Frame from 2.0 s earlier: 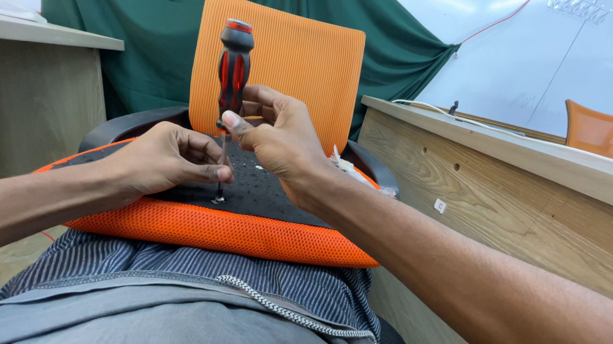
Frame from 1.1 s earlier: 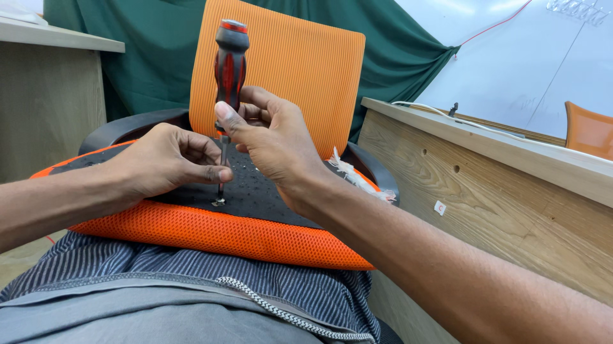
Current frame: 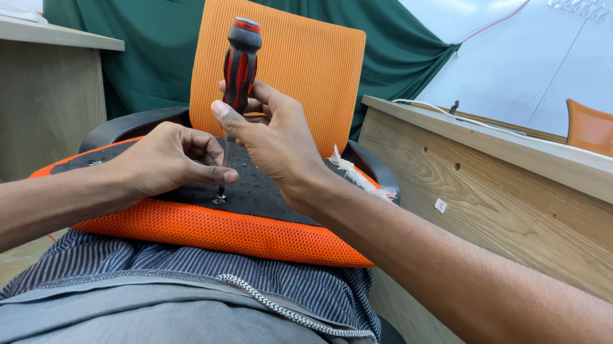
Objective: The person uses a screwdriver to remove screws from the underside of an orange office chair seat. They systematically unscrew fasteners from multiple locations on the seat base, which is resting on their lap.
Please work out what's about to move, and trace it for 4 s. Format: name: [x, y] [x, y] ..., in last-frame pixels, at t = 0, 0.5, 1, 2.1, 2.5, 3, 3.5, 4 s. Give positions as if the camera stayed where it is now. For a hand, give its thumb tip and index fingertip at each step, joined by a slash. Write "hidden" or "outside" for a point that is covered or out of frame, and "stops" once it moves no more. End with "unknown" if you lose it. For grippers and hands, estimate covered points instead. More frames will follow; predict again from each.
left hand: [230, 178]/[219, 177] [231, 176]/[218, 178] [227, 169]/[227, 173] [225, 170]/[233, 171] [224, 172]/[239, 172] [221, 165]/[237, 163] [223, 166]/[234, 161] [225, 166]/[230, 163]
right hand: [218, 106]/[220, 93] [222, 114]/[220, 99] [226, 113]/[227, 108] [228, 107]/[224, 98] [217, 109]/[214, 95] [228, 109]/[228, 92] stops

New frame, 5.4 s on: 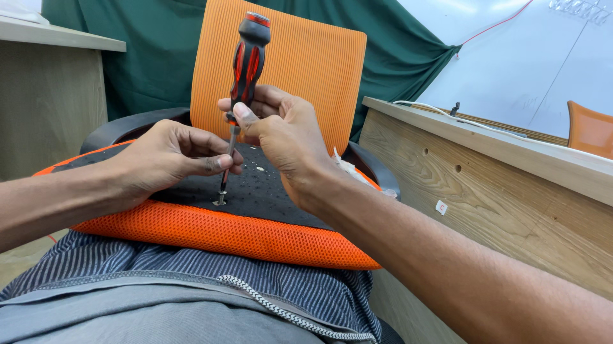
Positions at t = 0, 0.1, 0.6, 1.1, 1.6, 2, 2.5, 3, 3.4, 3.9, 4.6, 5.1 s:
red and black screwdriver: [239, 101] [239, 101] [237, 98] [246, 100] [247, 99] [243, 98] [248, 99] [254, 102] [244, 98] [254, 99] [249, 96] [259, 99]
left hand: [227, 163]/[236, 160] [230, 166]/[233, 161] [233, 166]/[236, 159] [238, 167]/[234, 158] [236, 164]/[235, 157] [235, 166]/[237, 157] [239, 165]/[234, 161] [234, 163]/[239, 156] [240, 169]/[235, 164] [238, 158]/[237, 157] stops
right hand: [232, 105]/[229, 91] [233, 105]/[232, 96] [230, 106]/[236, 99] [230, 102]/[232, 91] [236, 102]/[234, 95] [240, 102]/[232, 98] [238, 100]/[238, 94] [237, 103]/[247, 80] [241, 100]/[238, 86] [240, 99]/[244, 93] stops

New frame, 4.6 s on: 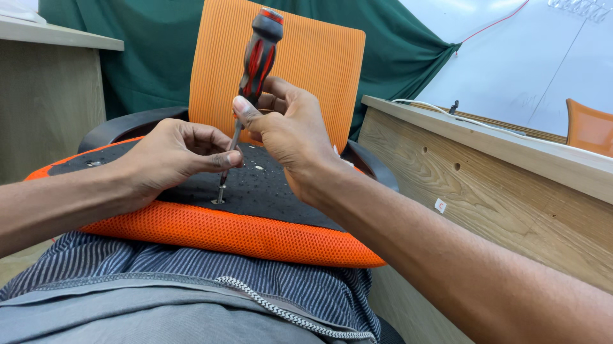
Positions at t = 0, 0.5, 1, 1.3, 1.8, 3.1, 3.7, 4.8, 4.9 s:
right hand: [239, 102]/[240, 90] [235, 103]/[243, 93] [237, 104]/[236, 104] [244, 104]/[241, 90] [243, 100]/[239, 86] [233, 95]/[236, 82] [233, 94]/[233, 86] [237, 93]/[237, 79] [240, 94]/[237, 80]

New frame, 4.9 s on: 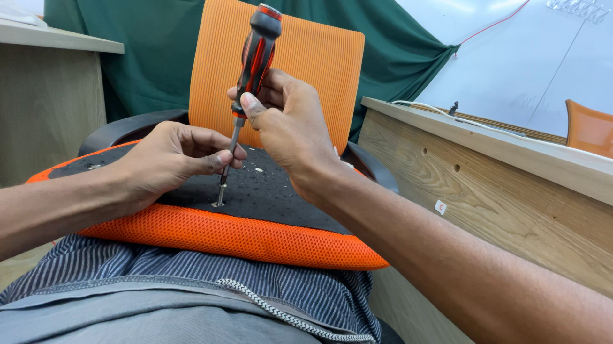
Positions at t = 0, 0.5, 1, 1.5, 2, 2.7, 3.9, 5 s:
left hand: [230, 160]/[240, 156] [236, 168]/[227, 159] [231, 152]/[242, 153] [231, 155]/[238, 155] [229, 158]/[236, 156] [231, 164]/[233, 163] [229, 184]/[232, 186] [231, 166]/[236, 164]
right hand: [240, 95]/[237, 81] [235, 95]/[246, 78] [237, 95]/[237, 80] [241, 97]/[236, 82] [234, 93]/[235, 83] [241, 100]/[238, 93] [259, 91]/[250, 92] [243, 83]/[239, 79]

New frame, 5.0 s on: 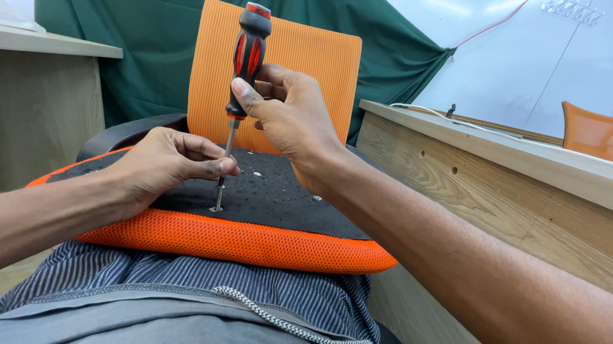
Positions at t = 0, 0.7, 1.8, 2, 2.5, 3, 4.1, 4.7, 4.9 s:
red and black screwdriver: [239, 95] [244, 94] [250, 99] [253, 99] [259, 96] [267, 95] [253, 95] [246, 92] [245, 92]
left hand: [228, 169]/[234, 166] [228, 166]/[228, 163] [235, 181]/[231, 170] [226, 203]/[227, 199] [230, 199]/[219, 201] [236, 200]/[213, 203] [228, 193]/[223, 196] stops
right hand: [239, 86]/[235, 82] [240, 81]/[242, 87] [239, 87]/[245, 80] [244, 85]/[247, 85] [249, 81]/[253, 78] [261, 76]/[262, 75] [243, 81]/[250, 76] [226, 84]/[242, 78] [225, 79]/[239, 76]

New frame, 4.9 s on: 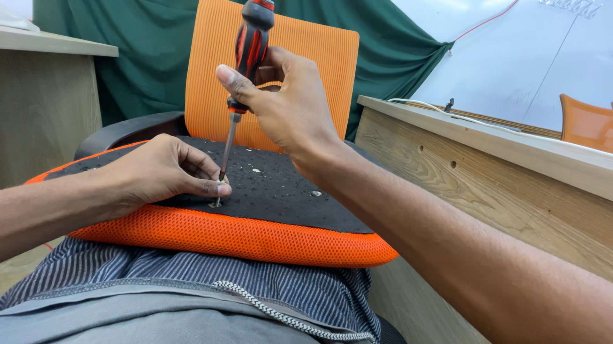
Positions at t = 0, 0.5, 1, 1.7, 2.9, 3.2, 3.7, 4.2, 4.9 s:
left hand: [228, 191]/[221, 194] [225, 154]/[235, 161] [233, 163]/[225, 161] [232, 160]/[228, 155] [223, 142]/[237, 149] [225, 154]/[225, 149] [231, 156]/[223, 152] [225, 147]/[230, 151] [225, 151]/[226, 148]
right hand: [220, 76]/[235, 72] [227, 62]/[216, 68] [232, 67]/[227, 82] [231, 67]/[229, 88] [228, 77]/[230, 88] [223, 74]/[223, 81] [222, 75]/[223, 86] [228, 70]/[226, 80] [234, 67]/[229, 75]

